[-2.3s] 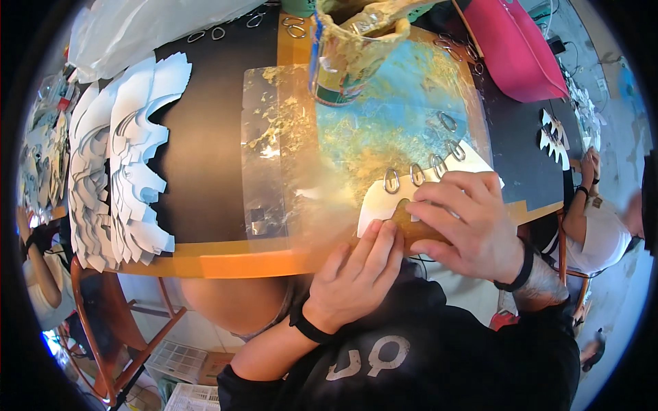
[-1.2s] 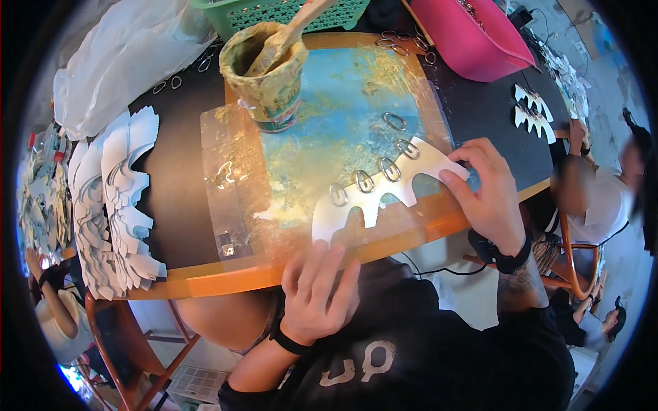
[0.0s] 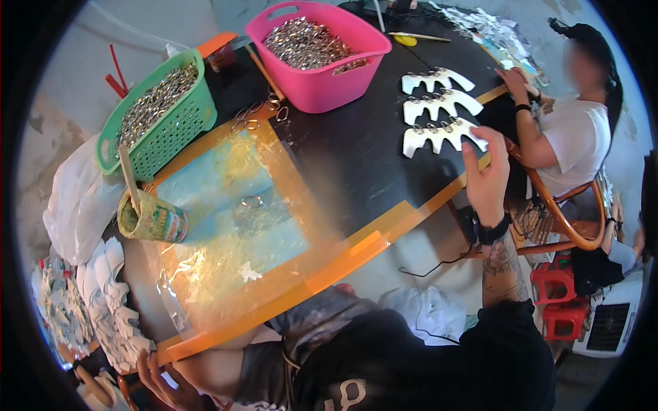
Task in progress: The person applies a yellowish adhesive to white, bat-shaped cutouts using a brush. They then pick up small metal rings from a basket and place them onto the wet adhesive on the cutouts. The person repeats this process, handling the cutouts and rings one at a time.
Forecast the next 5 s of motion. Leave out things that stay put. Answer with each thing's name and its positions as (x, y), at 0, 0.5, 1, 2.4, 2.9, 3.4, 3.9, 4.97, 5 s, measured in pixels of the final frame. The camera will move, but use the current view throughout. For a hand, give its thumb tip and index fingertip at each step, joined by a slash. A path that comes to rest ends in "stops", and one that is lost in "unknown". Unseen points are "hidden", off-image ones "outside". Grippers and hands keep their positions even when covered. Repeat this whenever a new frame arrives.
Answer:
white bat-shaped cutout with metal rings: (442, 136) (419, 149) stops
plain white bat-shaped cutout: hidden hidden hidden (245, 244) (236, 250) (220, 263) (225, 282) stops
left hand: (163, 363)/(152, 356) (130, 353)/(131, 364) (115, 321)/(112, 321) (233, 285)/(211, 254) (241, 331)/(212, 298) (241, 336)/(212, 309) (218, 308)/(192, 292) outside outside
right hand: (468, 146)/(475, 132) (412, 177)/(412, 178) (412, 169)/(419, 173) (400, 180)/(406, 183) (378, 183)/(385, 183) (301, 236)/(313, 225) (270, 196)/(277, 181) (145, 170)/(148, 152) (140, 168)/(143, 154)

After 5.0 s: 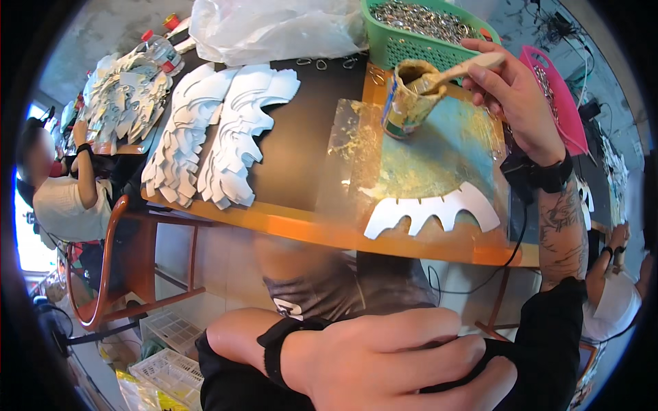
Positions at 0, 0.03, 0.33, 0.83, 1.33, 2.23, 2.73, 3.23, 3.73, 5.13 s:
plain white bat-shaped cutout: (432, 208) (432, 208) (432, 208) (432, 208) (432, 208) (432, 208) (424, 207) (421, 212) (419, 215) (429, 211)
wooden-handled glue brush: (456, 72) (453, 70) (463, 52) (492, 36) (488, 34) (633, 131) (465, 210) (455, 207) (430, 207) (483, 204)
left hand: (473, 393)/(482, 400) (484, 385)/(484, 401) (460, 271)/(465, 260) (294, 272)/(274, 284) (305, 309)/(279, 324) (388, 286)/(392, 266) (423, 290)/(421, 245) (428, 301)/(423, 250) (424, 299)/(424, 248) (423, 299)/(416, 249)
right hand: (473, 74)/(466, 62) (471, 68)/(463, 59) (492, 34)/(477, 30) (533, 22)/(512, 9) (514, 19)/(499, 8) unknown

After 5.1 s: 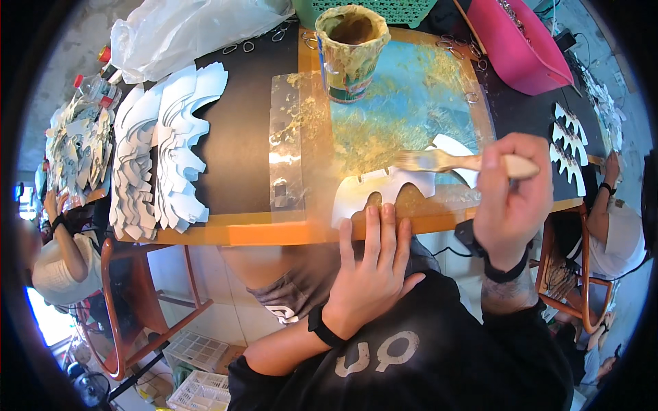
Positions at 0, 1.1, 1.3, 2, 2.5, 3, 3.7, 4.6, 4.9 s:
wooden-handled glue brush: (463, 162) outside outside (510, 152) (446, 176) (435, 180) (457, 153) (432, 202) (441, 198)
right hand: (474, 159)/(484, 149) outside outside (570, 149)/(559, 135) (470, 158)/(475, 155) (451, 170)/(454, 167) (472, 140)/(477, 134) (443, 201)/(445, 197) (449, 205)/(455, 195)

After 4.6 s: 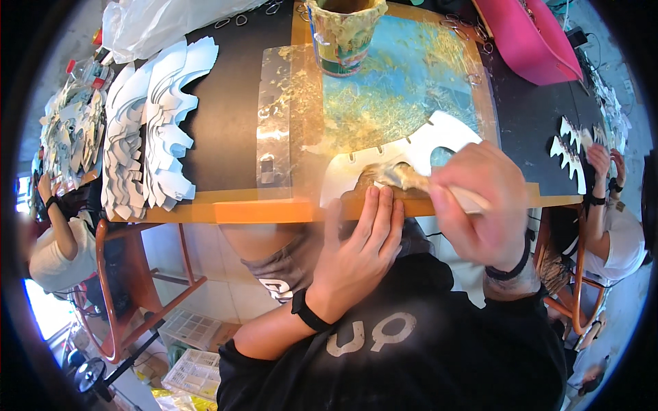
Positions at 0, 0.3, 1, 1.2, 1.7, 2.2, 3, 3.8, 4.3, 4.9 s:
wooden-handled glue brush: (427, 185) (436, 181) (552, 85) outside outside hidden (491, 141) (462, 143) (493, 128) (466, 135)
left hand: (390, 247)/(394, 204) (390, 246)/(394, 204) (395, 248)/(393, 206) (418, 243)/(413, 201) (435, 234)/(437, 185) (435, 234)/(436, 191) (432, 230)/(437, 187) (425, 229)/(434, 189) stops
right hand: (438, 185)/(440, 181) (445, 190)/(451, 179) (593, 96)/(584, 79) outside unknown

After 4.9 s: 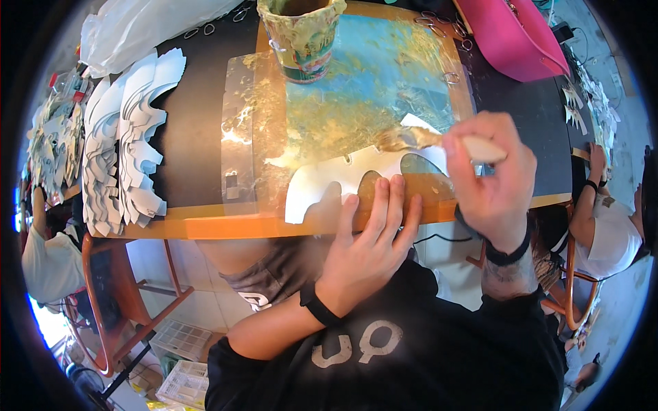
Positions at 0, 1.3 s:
wooden-handled glue brush: (440, 141) outside
right hand: (454, 139)/(464, 129) outside

